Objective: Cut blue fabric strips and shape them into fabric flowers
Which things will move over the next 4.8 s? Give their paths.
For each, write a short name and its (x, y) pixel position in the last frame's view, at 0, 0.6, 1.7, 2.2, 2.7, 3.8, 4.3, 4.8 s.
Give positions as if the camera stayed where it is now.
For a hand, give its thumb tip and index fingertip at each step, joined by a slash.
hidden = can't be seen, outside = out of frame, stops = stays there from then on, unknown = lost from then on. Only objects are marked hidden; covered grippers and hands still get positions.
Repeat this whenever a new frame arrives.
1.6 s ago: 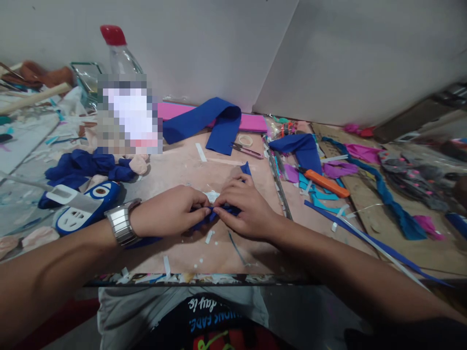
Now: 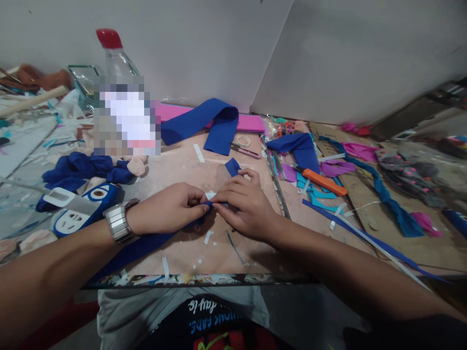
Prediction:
blue fabric strip: (188, 227) (182, 231) (209, 212) (209, 208) (216, 203) (201, 217) (204, 212) (208, 207)
left hand: (212, 211)/(208, 222) (210, 221)/(212, 232) (210, 205)/(203, 214) (206, 203)/(199, 211) (202, 207)/(200, 209) (210, 210)/(201, 222) (208, 208)/(199, 217) (208, 208)/(204, 218)

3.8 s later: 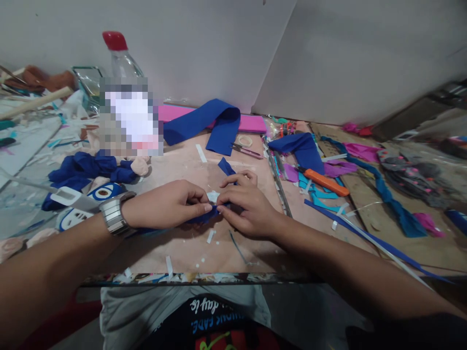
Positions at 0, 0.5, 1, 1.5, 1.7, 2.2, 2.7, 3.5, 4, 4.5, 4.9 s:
blue fabric strip: (204, 217) (207, 211) (211, 206) (216, 211) (211, 211) (210, 214) (209, 215) (197, 221) (212, 212) (216, 208) (216, 208)
left hand: (214, 209)/(204, 222) (211, 208)/(202, 217) (212, 208)/(207, 217) (213, 214)/(206, 224) (216, 212)/(208, 223) (216, 211)/(205, 223) (220, 212)/(212, 227) (222, 209)/(213, 226) (213, 208)/(209, 218) stops
right hand: (219, 206)/(219, 209) (216, 204)/(216, 206) (218, 202)/(219, 203) (228, 184)/(228, 191) (217, 206)/(217, 204) (217, 208)/(217, 210) (217, 209)/(215, 208) (217, 208)/(215, 207) (218, 205)/(217, 206) stops

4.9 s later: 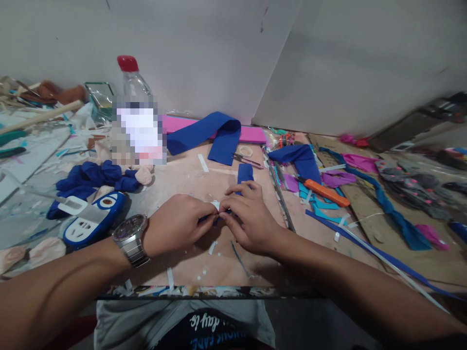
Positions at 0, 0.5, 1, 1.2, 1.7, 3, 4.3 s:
left hand: (217, 216)/(208, 225) (216, 211)/(214, 221) (216, 215)/(212, 226) (221, 218)/(215, 230) (219, 220)/(226, 234) (217, 215)/(208, 224) (216, 216)/(213, 225)

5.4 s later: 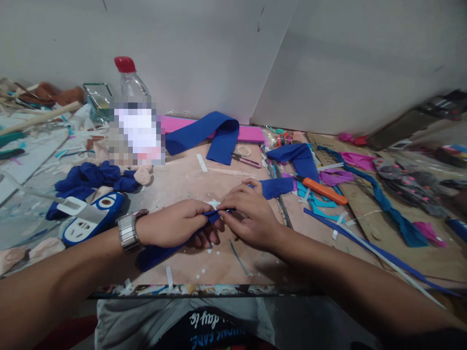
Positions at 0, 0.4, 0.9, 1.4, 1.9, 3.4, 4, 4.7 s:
left hand: (216, 219)/(220, 232) (217, 224)/(220, 233) (223, 214)/(220, 235) (223, 213)/(216, 233) (217, 212)/(210, 223) (216, 216)/(213, 230) (220, 218)/(220, 233) (224, 213)/(221, 231)

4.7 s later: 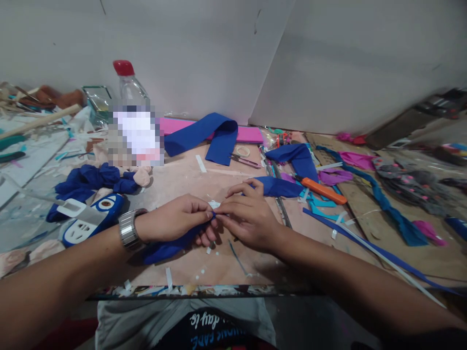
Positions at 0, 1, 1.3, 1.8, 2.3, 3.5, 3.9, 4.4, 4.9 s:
blue fabric strip: (212, 220) (225, 209) (227, 210) (218, 212) (220, 214) (212, 220) (211, 223) (264, 184) (263, 184)
left hand: (222, 214)/(219, 231) (215, 213)/(209, 223) (212, 218)/(211, 227) (218, 218)/(223, 230) (225, 216)/(225, 235) (221, 221)/(223, 235) (223, 213)/(219, 231) (221, 216)/(214, 235) (214, 215)/(207, 223)

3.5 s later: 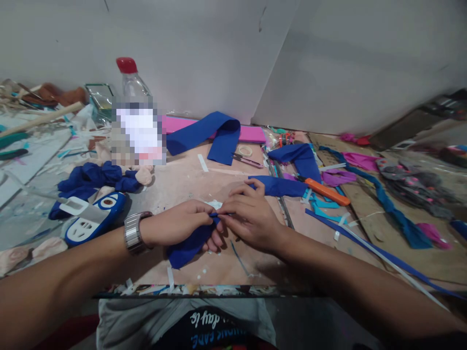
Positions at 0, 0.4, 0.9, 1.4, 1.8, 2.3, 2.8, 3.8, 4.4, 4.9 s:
blue fabric strip: (215, 220) (213, 223) (268, 185) stops
left hand: (223, 221)/(225, 235) (226, 213)/(222, 231) (223, 216)/(216, 235) (216, 215)/(209, 222) (221, 214)/(216, 232) (221, 216)/(216, 232) (222, 216)/(218, 231) (216, 217)/(222, 230) (223, 213)/(217, 228) (222, 211)/(214, 228)

